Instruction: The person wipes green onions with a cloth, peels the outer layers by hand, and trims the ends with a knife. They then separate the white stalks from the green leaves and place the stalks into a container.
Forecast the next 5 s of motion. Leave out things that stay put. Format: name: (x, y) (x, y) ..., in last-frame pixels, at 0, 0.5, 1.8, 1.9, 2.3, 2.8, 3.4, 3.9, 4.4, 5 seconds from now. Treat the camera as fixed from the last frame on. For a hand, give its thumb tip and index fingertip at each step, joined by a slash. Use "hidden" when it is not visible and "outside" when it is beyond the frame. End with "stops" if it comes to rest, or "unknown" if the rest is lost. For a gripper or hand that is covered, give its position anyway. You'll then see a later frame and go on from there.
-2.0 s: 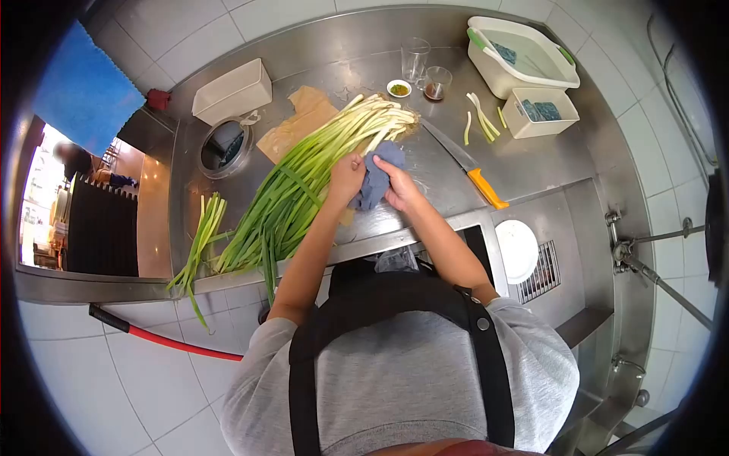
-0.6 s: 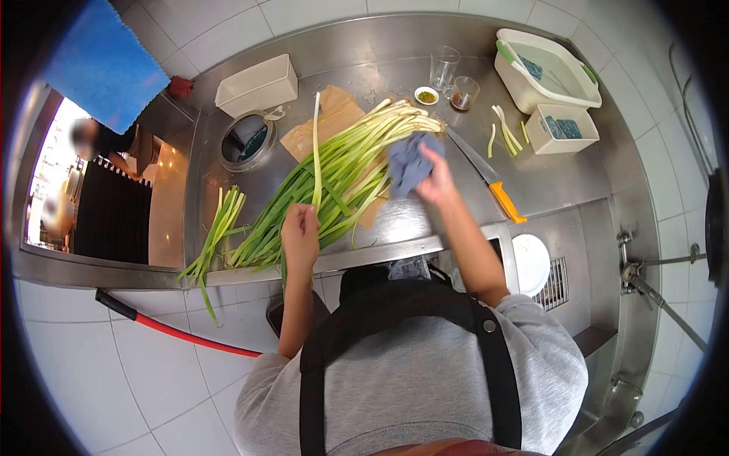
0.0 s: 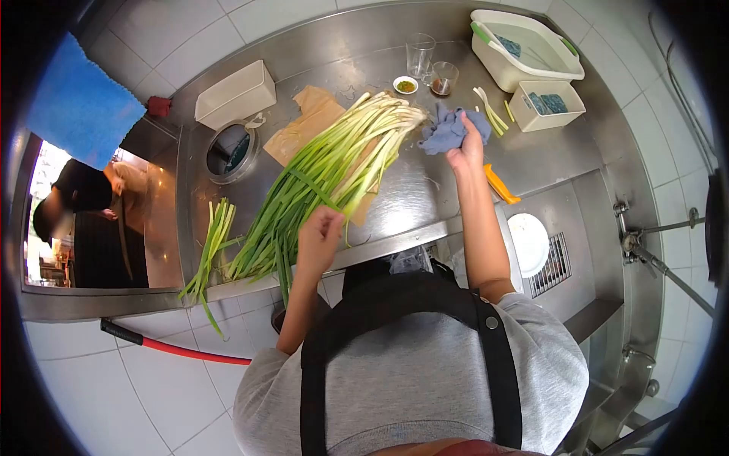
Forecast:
blue-grey cloth: (451, 130) (362, 184) (397, 168) stops
knife with orange handle: (487, 171) (487, 171) (515, 180) (521, 195) (476, 227) (461, 227) (460, 223) (458, 220) (458, 221) (529, 252)
green onion: (369, 177) (337, 130) (456, 177) (469, 193) (485, 213) (479, 214) (476, 214) (476, 218) (476, 218) (497, 218)
left hand: (344, 219)/(342, 224) (326, 174)/(332, 169) (431, 198)/(432, 192) (445, 204)/(444, 203) (454, 222)/(462, 215) (445, 223)/(446, 220) (446, 222)/(446, 221) (442, 226)/(442, 223) (218, 209)/(214, 203) (487, 227)/(488, 217)
right hand: (456, 113)/(450, 113) (352, 193)/(350, 183) (514, 187)/(518, 190) (525, 207)/(521, 210) (482, 244)/(480, 247) (468, 246)/(471, 247) (466, 241)/(471, 242) (462, 240)/(464, 241) (463, 240)/(465, 241) (525, 275)/(520, 271)

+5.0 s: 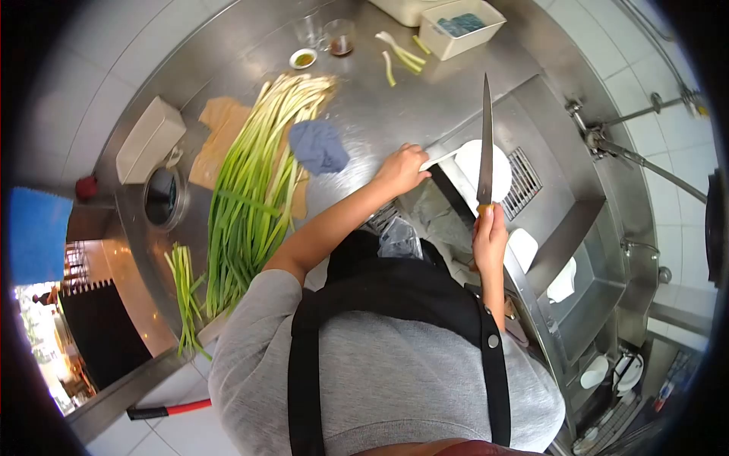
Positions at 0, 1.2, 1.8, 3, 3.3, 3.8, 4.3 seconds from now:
blue-grey cloth: (318, 146) (318, 146) (318, 146) (321, 124) (348, 78) (302, 144) (302, 144)
knife with orange handle: (485, 185) (455, 129) (404, 94) (404, 94) (404, 94) (403, 92) (445, 148)
green onion: (439, 160) (397, 55) stops
green onion: hidden hidden (289, 145) (294, 159) (251, 159) (290, 113) (409, 151)
left hand: (431, 172)/(429, 161) (346, 113)/(332, 100) (297, 169)/(287, 166) (288, 186)/(284, 180) (244, 205)/(246, 202) (294, 173)/(292, 152) (390, 181)/(388, 170)
right hand: (488, 210)/(482, 207) (471, 151)/(473, 139) (377, 113)/(386, 96) (311, 114)/(308, 111) (335, 68)/(335, 65) (420, 112)/(436, 101) (455, 172)/(448, 191)

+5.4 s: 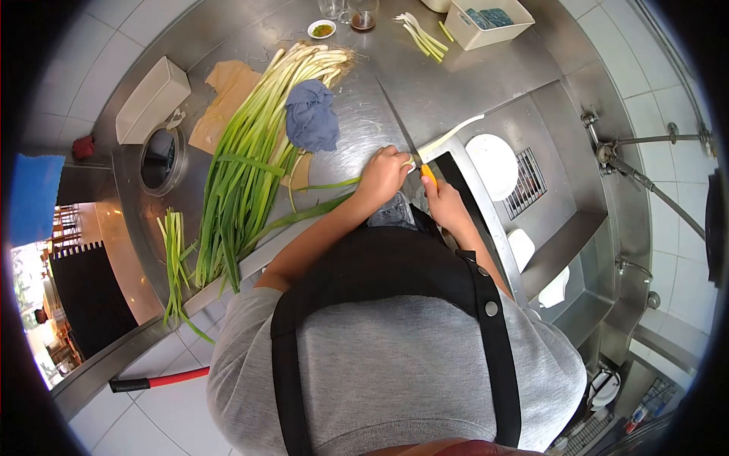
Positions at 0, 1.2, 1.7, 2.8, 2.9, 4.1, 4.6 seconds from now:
blue-grey cloth: (311, 115) (311, 115) (311, 115) (311, 115) (311, 115) (384, 142) (354, 109)
knife with orange handle: (417, 156) (455, 139) (518, 191) (415, 77) stops
green onion: (435, 144) (435, 144) (444, 114) (422, 47) stops
green onion: hidden hidden hidden hidden hidden (314, 92) (324, 130)
left hand: (410, 168)/(407, 160) (254, 110)/(248, 104) (455, 112)/(445, 110) unknown
right hand: (425, 177)/(429, 190) (461, 169)/(451, 183) (512, 223)/(499, 229) (401, 95)/(415, 73) (339, 110)/(340, 80) (394, 109)/(375, 122) (335, 86)/(328, 87)

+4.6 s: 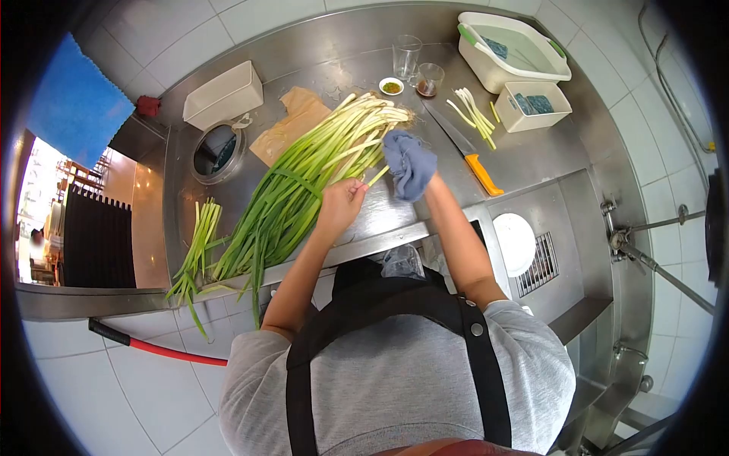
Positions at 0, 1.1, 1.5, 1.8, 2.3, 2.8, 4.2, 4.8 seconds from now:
blue-grey cloth: (408, 164) (406, 166) (394, 139) (386, 145) stops
knife with orange handle: (466, 150) (466, 150) (466, 150) (465, 149) (485, 210) (470, 233) stops
green onion: (379, 174) (388, 125) (311, 112) (373, 142) (424, 214) (429, 218) (422, 209) (419, 227)
green onion: hidden (393, 146) (321, 127) (379, 148) (430, 214) (431, 224) (425, 228) (420, 232)
left hand: (365, 189)/(362, 191) (382, 158)/(373, 155) (308, 152)/(297, 152) (355, 165)/(347, 160) (410, 222)/(414, 216) (401, 235)/(411, 222) (433, 208)/(432, 202) (445, 225)/(447, 214)
right hand: (398, 140)/(391, 139) (394, 133)/(394, 139) (409, 123)/(410, 121) (474, 167)/(484, 167) (492, 232)/(482, 246) (476, 256)/(475, 266) (463, 257)/(465, 266) (468, 258)/(469, 267)

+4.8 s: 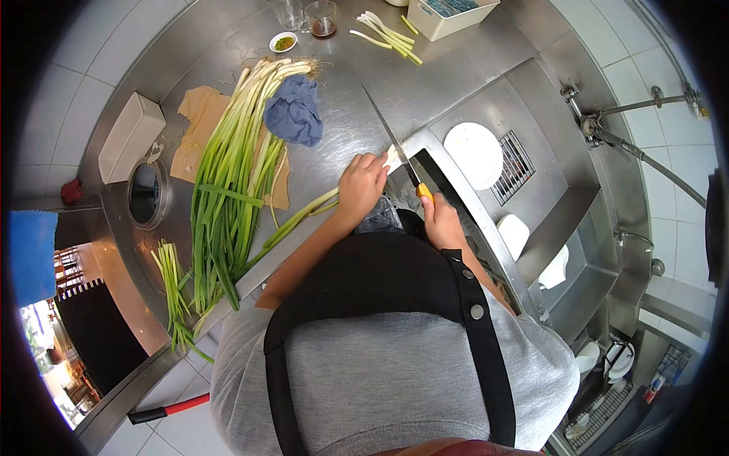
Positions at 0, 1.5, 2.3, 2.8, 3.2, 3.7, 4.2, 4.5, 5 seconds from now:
knife with orange handle: (411, 173) (409, 162) (403, 144) (401, 80) (388, 87) (388, 87) (388, 87) (399, 82) (407, 85)
green onion: (360, 182) (364, 179) (320, 133) (319, 144) (186, 198) (149, 420) (109, 349) (309, 92) (322, 117)
green onion: (364, 186) (368, 182) (324, 131) (325, 144) (192, 197) (161, 400) (120, 329) (306, 89) (316, 107)
left hand: (387, 169)/(385, 157) (394, 176)/(390, 160) (330, 130)/(326, 127) (336, 144)/(328, 141) (195, 182)/(209, 191) (150, 424)/(149, 409) (109, 328)/(122, 317) (325, 91)/(313, 95) (305, 128)/(301, 126)
right hand: (425, 197)/(431, 204) (420, 181)/(425, 192) (417, 159)/(421, 173) (411, 97)/(422, 86) (370, 167)/(378, 157) (134, 179)/(152, 173) (317, 99)/(333, 74) (407, 94)/(418, 79) (417, 102)/(429, 97)

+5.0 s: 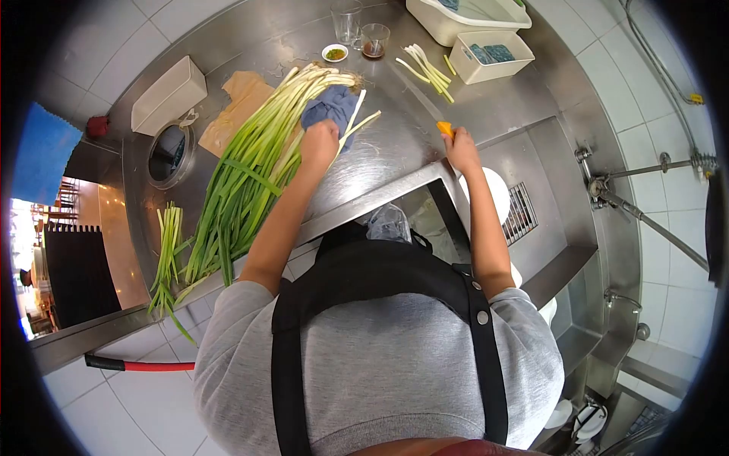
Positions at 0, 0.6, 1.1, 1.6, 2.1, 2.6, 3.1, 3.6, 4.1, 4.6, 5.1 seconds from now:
knife with orange handle: (437, 117) (429, 166) (422, 192) (417, 182) (420, 182) (458, 188) (475, 203) (480, 205) (442, 192) (416, 187) (413, 198)
green onion: (357, 128) (367, 124) (432, 161) (429, 161) (429, 161) (429, 161) (425, 163) (425, 74) stops
green onion: (352, 119) (354, 118) (349, 130) (349, 130) (349, 130) (349, 130) (349, 130) (348, 131) (346, 133) (427, 165) (426, 166)
left hand: (339, 134)/(335, 132) (355, 144)/(351, 144) (404, 182)/(402, 179) (403, 181)/(402, 178) (356, 164)/(346, 161) (414, 156)/(409, 156) (422, 161)/(421, 159) (429, 80)/(415, 85) (336, 165)/(323, 161) (398, 188)/(394, 182) (396, 189)/(396, 183)
right hand: (443, 135)/(454, 133) (433, 188)/(435, 196) (427, 213)/(431, 221) (421, 203)/(429, 213) (425, 203)/(430, 214) (458, 216)/(453, 226) (469, 232)/(461, 237) (476, 232)/(466, 242) (445, 218)/(443, 228) (422, 212)/(425, 219) (419, 220)/(424, 227)

